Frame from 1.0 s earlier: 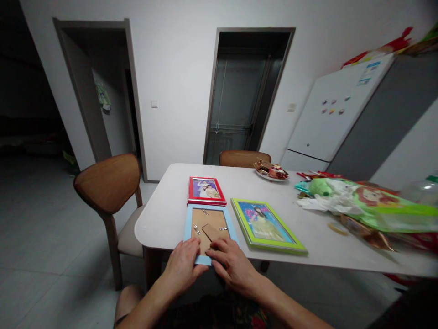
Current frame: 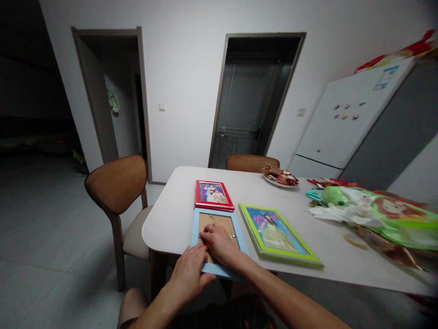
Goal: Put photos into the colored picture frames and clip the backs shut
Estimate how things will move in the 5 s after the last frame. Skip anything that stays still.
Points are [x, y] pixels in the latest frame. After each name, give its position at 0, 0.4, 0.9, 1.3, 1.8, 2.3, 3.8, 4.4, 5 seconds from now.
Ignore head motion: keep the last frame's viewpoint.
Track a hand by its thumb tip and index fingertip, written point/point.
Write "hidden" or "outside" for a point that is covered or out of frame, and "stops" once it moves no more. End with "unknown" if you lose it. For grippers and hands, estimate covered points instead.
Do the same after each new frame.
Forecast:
light blue picture frame: [219, 242] [219, 243] [217, 245] [219, 246] [223, 237] [283, 216] [276, 227] stops
red picture frame: [214, 194] [214, 194] [214, 194] [214, 194] [214, 194] [214, 194] [206, 212] [218, 242] [217, 245]
purple wedding photo: [214, 194] [214, 194] [214, 194] [214, 194] [214, 194] [214, 194] [207, 210] hidden hidden
left hand: [213, 278]/[212, 258] [213, 281]/[212, 256] [212, 284]/[210, 254] [213, 285]/[212, 256] [218, 271]/[228, 252] [265, 228]/[250, 208] [201, 217]/[201, 212] [225, 277]/[235, 262] [210, 284]/[210, 267]
right hand: [203, 240]/[203, 242] [209, 229]/[207, 229] [212, 217]/[214, 219] [213, 217]/[215, 216] [249, 217]/[244, 219] unknown

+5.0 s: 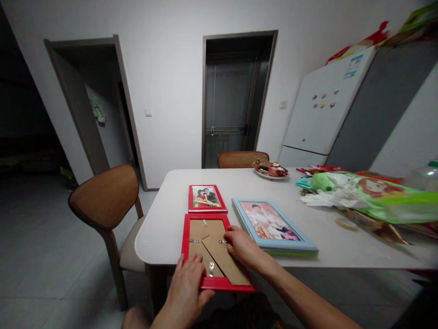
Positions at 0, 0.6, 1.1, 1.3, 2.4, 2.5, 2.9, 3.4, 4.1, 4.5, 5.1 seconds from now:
red picture frame: [213, 250] [212, 249] [212, 250] [212, 250] [212, 249] [212, 250] [217, 261] [213, 249] [217, 240] [217, 242] [216, 245]
brown frame backing board: [213, 248] [210, 240] [207, 236] [211, 238] [209, 246] [210, 245] [185, 231] [164, 245] [152, 245] stops
purple wedding photo: hidden hidden hidden hidden hidden hidden hidden [212, 247] [211, 231] [179, 236] [184, 243]
left hand: [209, 294]/[208, 275] [208, 294]/[207, 270] [206, 291]/[206, 260] [206, 293]/[205, 262] [210, 292]/[209, 269] [209, 287]/[207, 260] [176, 242]/[172, 228] [151, 250]/[148, 240] [222, 261]/[223, 236] [169, 250]/[166, 234] [169, 261]/[165, 249]
right hand: [231, 244]/[226, 245] [217, 265]/[207, 261] [202, 251]/[198, 250] [193, 239]/[193, 242] [217, 254]/[212, 244] [217, 251]/[211, 239] [199, 237]/[195, 224] [230, 239]/[227, 229] [223, 221]/[226, 203] [232, 232]/[227, 221] [232, 238]/[228, 232]

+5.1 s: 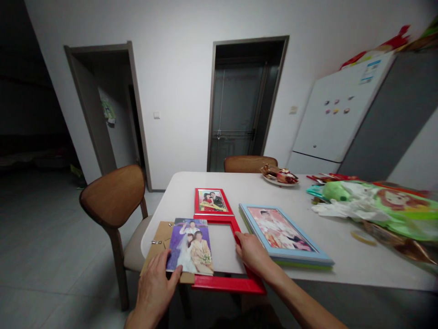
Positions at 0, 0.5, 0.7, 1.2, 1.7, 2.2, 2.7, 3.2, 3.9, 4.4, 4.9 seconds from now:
brown frame backing board: [161, 245] [161, 245] [161, 245] [161, 245] [161, 245] [161, 245] [172, 243] [220, 248] [222, 244] stops
purple wedding photo: [190, 247] [192, 245] [191, 234] [213, 237] [221, 245] [219, 249] [222, 248] hidden hidden hidden hidden
left hand: [176, 264]/[171, 251] [188, 271]/[185, 250] [191, 263]/[195, 239] [201, 241]/[196, 228] [213, 277]/[212, 255] [191, 282]/[194, 255] [164, 267]/[163, 250] [215, 279]/[214, 257] [215, 279]/[211, 263] [218, 285]/[212, 267] [216, 285]/[211, 260]
right hand: [239, 244]/[235, 238] [210, 245]/[207, 226] [202, 231]/[205, 209] [228, 233]/[221, 224] [234, 232]/[225, 227] [227, 235]/[229, 233] [178, 267]/[177, 249] [242, 270]/[232, 254] [231, 248]/[225, 242] [227, 238]/[228, 241] [219, 271]/[216, 271]

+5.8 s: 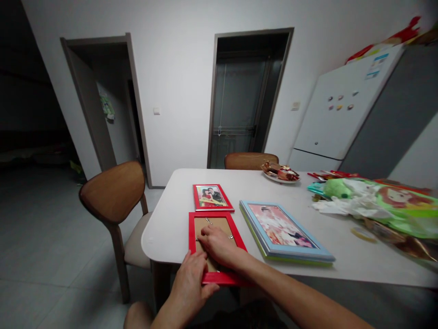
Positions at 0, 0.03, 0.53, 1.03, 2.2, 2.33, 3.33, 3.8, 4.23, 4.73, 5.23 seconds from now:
red picture frame: [218, 247] [217, 247] [219, 248] [219, 251] [285, 215] [287, 221] [282, 225] stops
smaller red picture frame: [211, 197] [211, 197] [211, 197] [211, 197] [211, 197] [211, 197] [215, 203] [222, 230] [216, 212] [212, 236] [215, 241]
purple wedding photo: hidden hidden hidden hidden [285, 214] [286, 219] [282, 223] stops
photo of couple in red dress and dark suit: [211, 196] [211, 196] [211, 196] [211, 196] [211, 196] [211, 196] [214, 201] [222, 229] [213, 210] hidden hidden
left hand: [213, 288]/[210, 257] [214, 288]/[210, 257] [214, 288]/[211, 257] [213, 294]/[210, 260] [275, 239]/[259, 214] [278, 248]/[264, 223] [215, 242]/[213, 225] [230, 268]/[236, 249] [216, 237]/[217, 225] [197, 255]/[186, 238] [203, 269]/[199, 249]
right hand: [200, 243]/[201, 244] [200, 244]/[201, 244] [206, 232]/[203, 231] [209, 217]/[211, 218] [296, 210]/[291, 200] [299, 211]/[295, 203] [217, 224]/[211, 216] [242, 239]/[233, 221] [237, 224]/[233, 213] [218, 249]/[214, 234] [224, 255]/[213, 242]

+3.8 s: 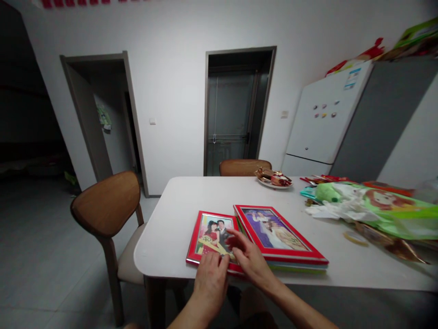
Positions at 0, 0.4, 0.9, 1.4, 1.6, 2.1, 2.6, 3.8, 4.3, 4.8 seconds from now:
smaller red picture frame: [216, 239] [209, 221] [206, 246] [209, 251] [211, 252] [210, 251] [211, 252] stops
smaller brown frame backing board: hidden hidden [205, 243] [207, 248] [207, 245] [208, 244] [208, 250] stops
photo of couple in red dress and dark suit: [216, 238] [205, 219] hidden hidden hidden hidden hidden hidden hidden hidden
left hand: [224, 279]/[230, 259] [208, 247]/[208, 235] [190, 266]/[179, 249] [196, 281]/[192, 260] [203, 289]/[203, 273] [203, 290]/[203, 276] [204, 291]/[202, 279] [203, 289]/[201, 280] [204, 293]/[203, 281] [204, 293]/[204, 279]
right hand: [235, 248]/[226, 229] [229, 233]/[225, 221] [212, 259]/[208, 244] [218, 266]/[207, 252] [215, 271]/[204, 267] [197, 248]/[194, 247] [199, 235]/[201, 232] [225, 241]/[220, 243] [224, 238]/[220, 240] [214, 252]/[210, 241]

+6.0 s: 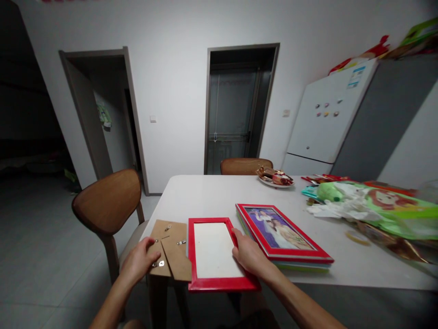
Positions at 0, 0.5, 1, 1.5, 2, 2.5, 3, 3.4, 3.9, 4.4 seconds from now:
smaller red picture frame: [217, 251] [215, 242] [220, 250] [219, 253] [221, 257] stops
smaller brown frame backing board: [170, 249] [156, 251] stops
photo of couple in red dress and dark suit: [216, 249] [210, 235] [183, 245] [190, 250] [190, 247] [186, 231] [224, 246] [222, 247] [221, 250] [220, 254]
left hand: [158, 252]/[156, 243] [217, 264]/[217, 241] [174, 254]/[170, 240] [174, 267]/[174, 254] [187, 278]/[194, 255] [180, 243]/[182, 234] [199, 265]/[195, 248] [200, 276]/[199, 252] [198, 273]/[200, 253] [197, 273]/[205, 265]
right hand: [238, 246]/[234, 231] [225, 234]/[229, 212] [239, 245]/[233, 229] [236, 250]/[231, 238] [205, 246]/[204, 227] [210, 232]/[206, 227] [237, 230]/[229, 223] [230, 232]/[221, 228] [229, 230]/[223, 227] [225, 237]/[230, 232]

